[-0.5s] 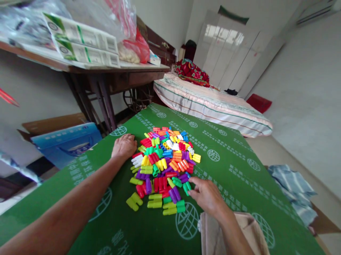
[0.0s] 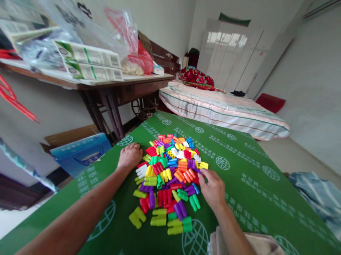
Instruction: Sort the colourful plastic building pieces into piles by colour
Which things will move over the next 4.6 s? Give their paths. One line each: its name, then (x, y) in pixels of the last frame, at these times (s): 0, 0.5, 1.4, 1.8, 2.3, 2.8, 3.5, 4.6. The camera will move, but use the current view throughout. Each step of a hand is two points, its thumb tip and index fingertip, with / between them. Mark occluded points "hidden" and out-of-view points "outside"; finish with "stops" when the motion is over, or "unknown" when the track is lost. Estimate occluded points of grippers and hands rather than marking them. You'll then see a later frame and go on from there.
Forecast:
orange building piece: (189, 176) (188, 175) (207, 170) (212, 171) (214, 172) (214, 173) (215, 174) (218, 175)
right hand: (200, 174)/(197, 171) (188, 179)/(187, 170) (205, 173)/(208, 164) (209, 173)/(213, 164) (212, 175)/(216, 165) (212, 176)/(215, 166) (213, 175)/(217, 167) (215, 176)/(221, 168)

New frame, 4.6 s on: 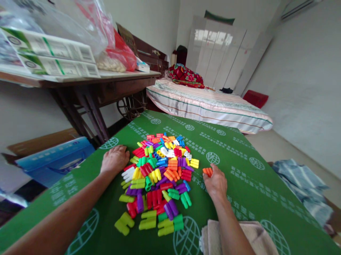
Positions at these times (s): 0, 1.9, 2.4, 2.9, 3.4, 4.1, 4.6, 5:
orange building piece: (208, 171) hidden (278, 189) stops
orange building piece: (173, 164) (173, 164) (172, 164) (188, 166) (265, 185) (272, 187) stops
orange building piece: (169, 175) (169, 175) (169, 175) (169, 175) (169, 175) (169, 174) (177, 172) (250, 178)
right hand: (206, 173)/(211, 164) (243, 174)/(244, 171) (176, 170)/(170, 164) (191, 171)/(187, 166) (266, 185)/(263, 187) (169, 177)/(168, 177) (182, 171)/(176, 169) (254, 183)/(246, 180)

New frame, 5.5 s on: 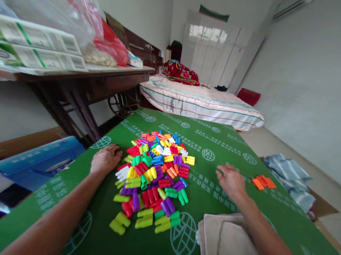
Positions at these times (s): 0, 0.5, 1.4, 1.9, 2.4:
orange building piece: (173, 171) (169, 171) (219, 161) (248, 169) (254, 174)
right hand: (219, 172)/(216, 172) (171, 173)/(171, 172) (221, 164)/(219, 160) (248, 171)/(248, 172) (226, 163)/(226, 158)

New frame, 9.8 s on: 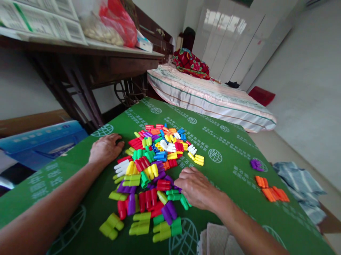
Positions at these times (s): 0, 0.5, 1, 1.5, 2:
purple building piece: (177, 187) (180, 179) (239, 159) (250, 161) (250, 161)
right hand: (182, 190)/(181, 193) (183, 182)/(183, 181) (244, 161)/(240, 161) (218, 168)/(215, 164) (192, 175)/(192, 173)

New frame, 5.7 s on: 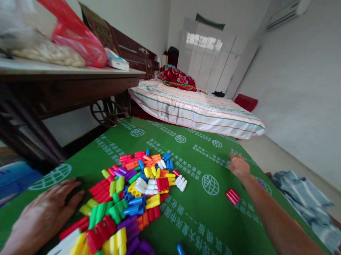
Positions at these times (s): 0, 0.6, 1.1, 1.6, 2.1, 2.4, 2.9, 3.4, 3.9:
white building piece: (181, 183) (178, 185) (171, 186) (209, 153) (212, 151) stops
red building piece: (163, 184) (163, 184) (163, 184) (163, 184) (163, 184) (161, 187) (186, 178) (221, 178) hidden
left hand: (80, 194)/(82, 183) (102, 162)/(97, 159) (103, 162)/(98, 159) (102, 161)/(97, 158) (102, 162)/(97, 159) stops
right hand: (229, 162)/(230, 156) (174, 195)/(170, 176) (174, 189)/(167, 175) (211, 155)/(208, 150) (198, 154)/(197, 149) (161, 196)/(155, 183) (184, 184)/(180, 172) (220, 183)/(218, 173) (207, 182)/(207, 176)

